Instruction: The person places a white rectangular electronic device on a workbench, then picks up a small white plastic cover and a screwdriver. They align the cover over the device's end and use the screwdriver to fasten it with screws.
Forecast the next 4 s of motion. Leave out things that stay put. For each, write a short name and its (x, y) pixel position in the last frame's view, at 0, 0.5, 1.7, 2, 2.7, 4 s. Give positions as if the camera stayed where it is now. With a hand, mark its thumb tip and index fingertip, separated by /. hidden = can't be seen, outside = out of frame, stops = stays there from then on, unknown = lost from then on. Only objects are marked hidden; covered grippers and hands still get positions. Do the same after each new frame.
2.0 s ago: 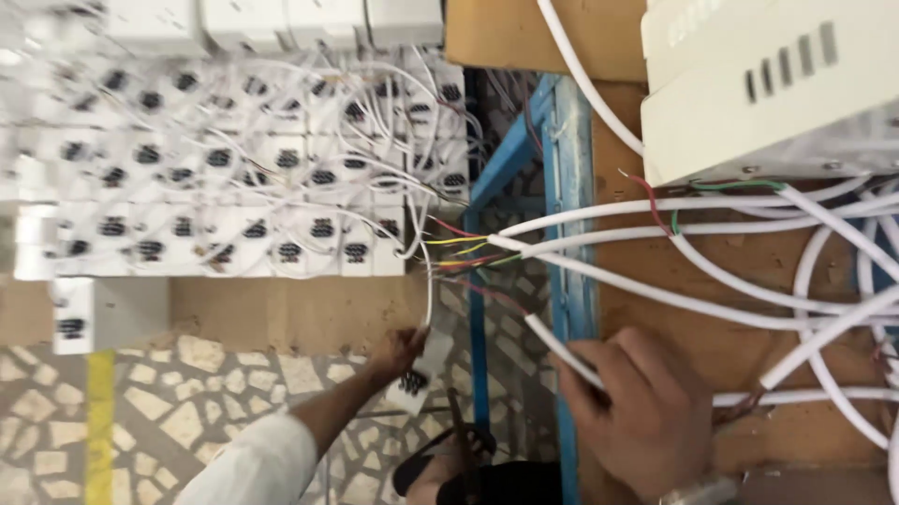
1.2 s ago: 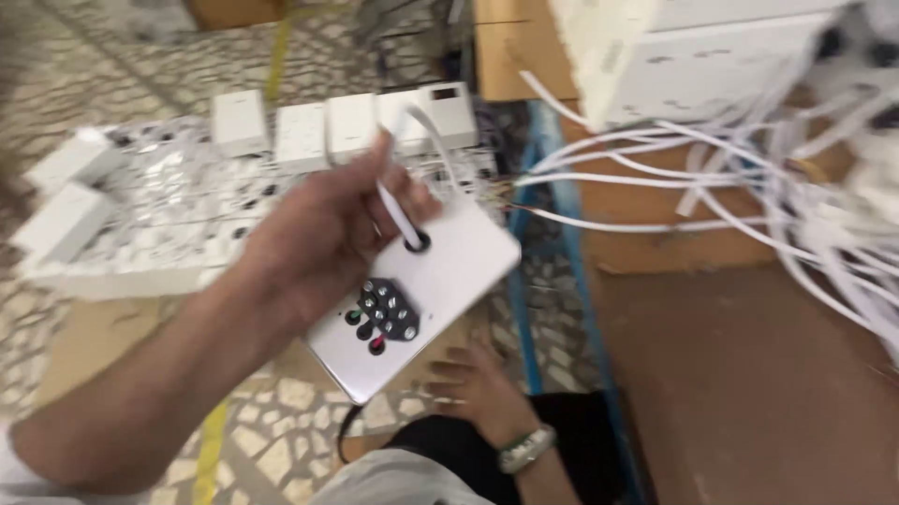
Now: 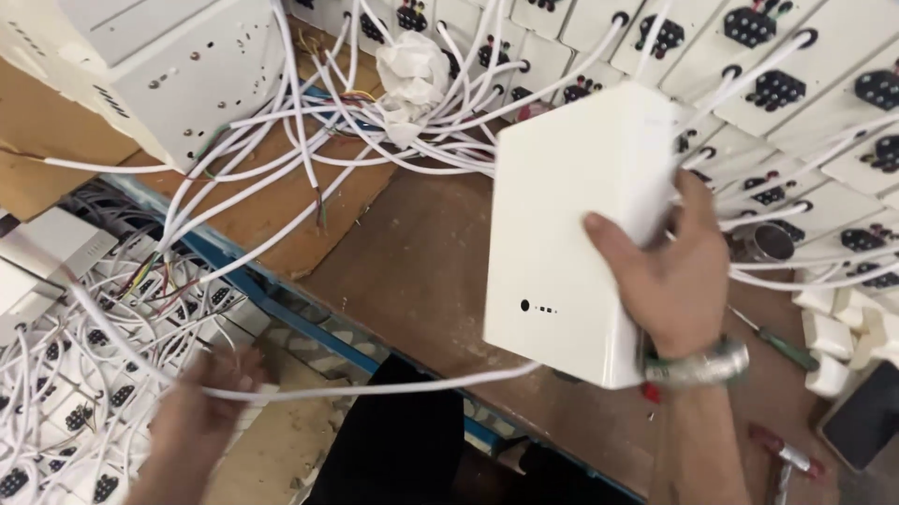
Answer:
white rectangular electronic device with cable: (579, 238) (525, 254) (512, 264) (512, 264) (512, 264) (514, 257)
left hand: (197, 357)/(219, 355) (252, 369)/(277, 368) outside/(559, 501) (523, 504)/(548, 482) (492, 470)/(491, 450) (501, 455)/(499, 438)
right hand: (593, 222)/(670, 173) (514, 230)/(575, 180) outside outside (532, 495)/(534, 479) (540, 367)/(609, 332)

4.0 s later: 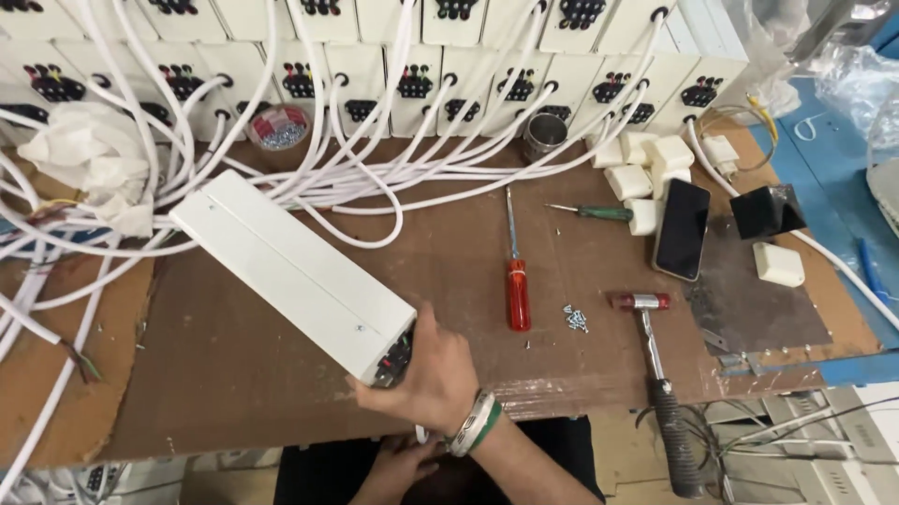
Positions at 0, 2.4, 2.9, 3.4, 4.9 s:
white rectangular electronic device with cable: (295, 278) (295, 259) stops
black smartphone: (681, 229) (681, 210) (645, 212) (650, 209) (585, 235)
right hand: (355, 380)/(411, 298) (649, 234)/(713, 225) (622, 239)/(679, 225) (618, 229)/(677, 220) (587, 254)/(620, 235)

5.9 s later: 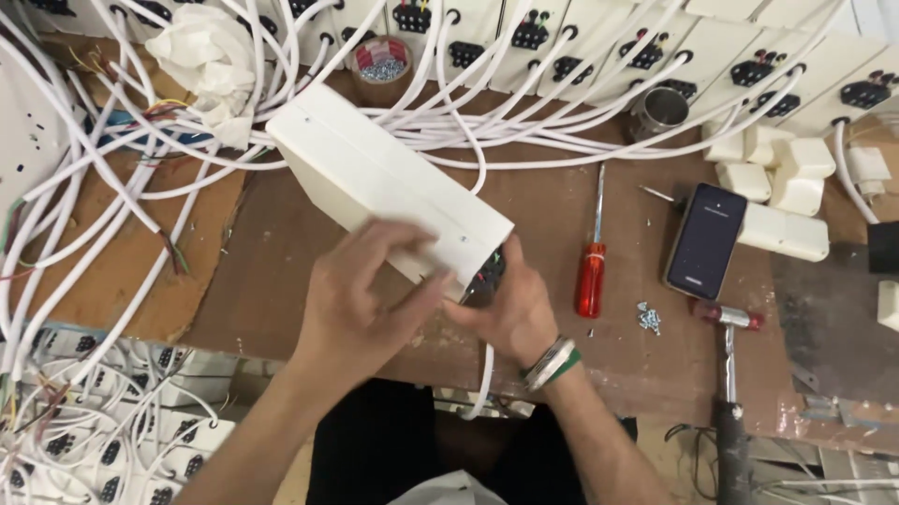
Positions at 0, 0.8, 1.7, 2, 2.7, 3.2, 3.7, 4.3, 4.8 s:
small white plastic cover: (808, 157) (808, 157) (808, 157) (808, 157) (808, 157) (840, 132) (618, 330) (569, 332) (572, 338)
left hand: (442, 274)/(430, 240) (466, 235)/(458, 192) (455, 228)/(452, 189) (449, 223)/(447, 185) (447, 228)/(449, 187) (442, 239)/(446, 195) (581, 401)/(564, 326) (557, 342)/(554, 306) (556, 351)/(558, 314)
right hand: (448, 300)/(501, 226) (707, 255)/(728, 247) (465, 322)/(512, 241) (465, 305)/(508, 249) (795, 177)/(832, 178) (807, 148)/(873, 137) (602, 352)/(653, 307) (672, 297)/(748, 270) (690, 280)/(746, 256)

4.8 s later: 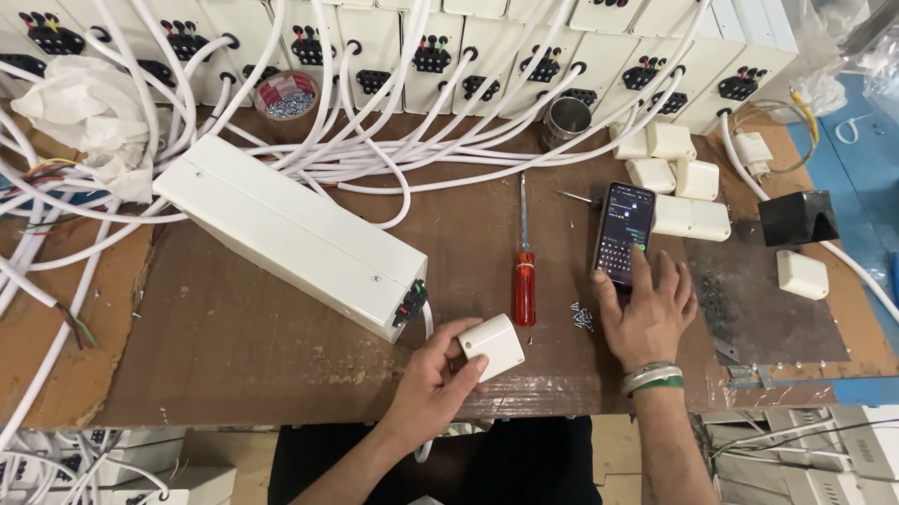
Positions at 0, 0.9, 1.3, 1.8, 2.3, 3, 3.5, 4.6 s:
small white plastic cover: (492, 348) (487, 346) (487, 347) (485, 344) (486, 351) (487, 346) (484, 346) (471, 343)
right hand: (598, 278)/(642, 250) (597, 277)/(650, 252) (594, 280)/(648, 250) (614, 287)/(641, 264) (602, 293)/(638, 256) (596, 298)/(623, 270) (601, 266)/(637, 229) (633, 221)/(645, 202)

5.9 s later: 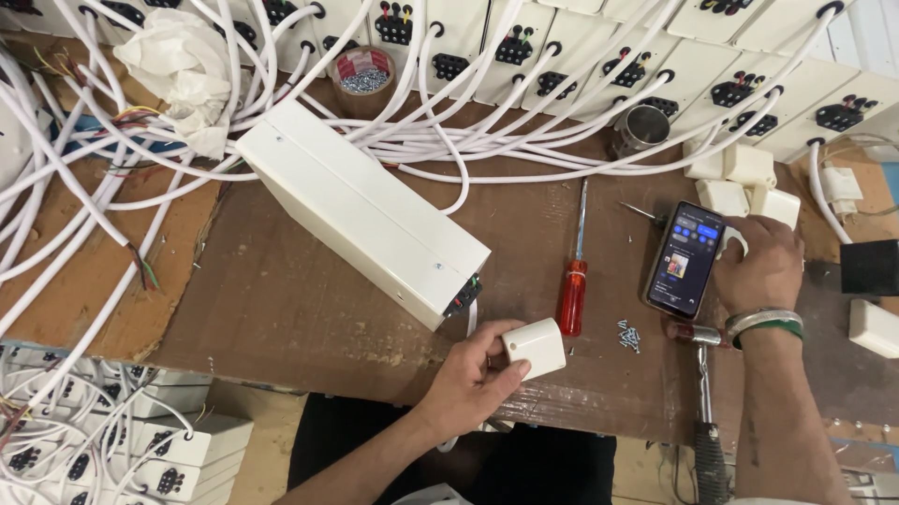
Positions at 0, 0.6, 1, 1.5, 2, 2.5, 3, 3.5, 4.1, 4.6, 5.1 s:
small white plastic cover: (534, 349) (534, 347) (535, 346) (531, 341) (533, 337) (525, 337) (522, 339) (516, 336) (524, 331) (513, 331) (513, 334)
left hand: (525, 368)/(525, 330) (523, 365)/(524, 328) (523, 364)/(525, 327) (522, 363)/(521, 327) (523, 359)/(514, 318) (517, 355)/(518, 317) (513, 352)/(517, 324) (507, 346)/(513, 324) (495, 337)/(515, 330) (483, 319)/(517, 335) (490, 322)/(519, 338)
right hand: (732, 244)/(731, 226) (704, 257)/(765, 230) (671, 303)/(746, 242) (682, 274)/(736, 243) (547, 341)/(557, 307) (549, 346)/(548, 323) (634, 312)/(671, 284) (623, 321)/(664, 289) (506, 358)/(548, 299) (507, 350)/(548, 301) (665, 261)/(717, 238)

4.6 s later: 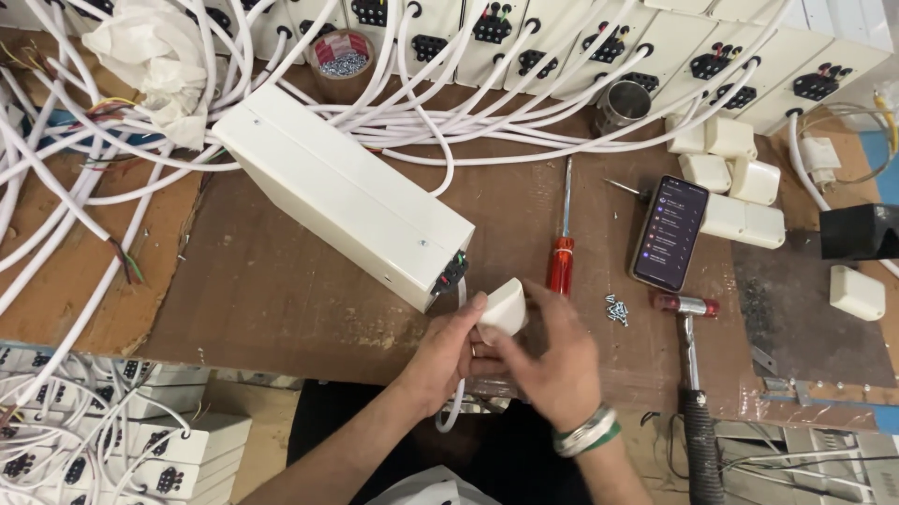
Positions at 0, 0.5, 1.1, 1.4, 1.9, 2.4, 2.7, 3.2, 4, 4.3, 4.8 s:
small white plastic cover: (503, 309) (504, 312) (503, 313) (505, 310) (512, 315) (519, 325) (510, 323) (488, 317) (495, 313) (497, 317) (473, 318)
left hand: (473, 298)/(508, 314) (480, 301)/(510, 316) (481, 303)/(508, 314) (484, 303)/(509, 313) (480, 311)/(509, 325) (477, 325)/(513, 339) (477, 322)/(514, 335) (446, 308)/(507, 339) (464, 320)/(497, 324) (474, 330)/(500, 328) (457, 320)/(481, 323)
right hand: (497, 327)/(536, 277) (651, 236)/(701, 211) (677, 232)/(727, 210) (595, 300)/(634, 262) (487, 342)/(536, 284) (503, 354)/(540, 293) (498, 355)/(534, 292) (486, 366)/(525, 297) (508, 348)/(523, 308) (488, 351)/(524, 290) (526, 278)/(557, 248)

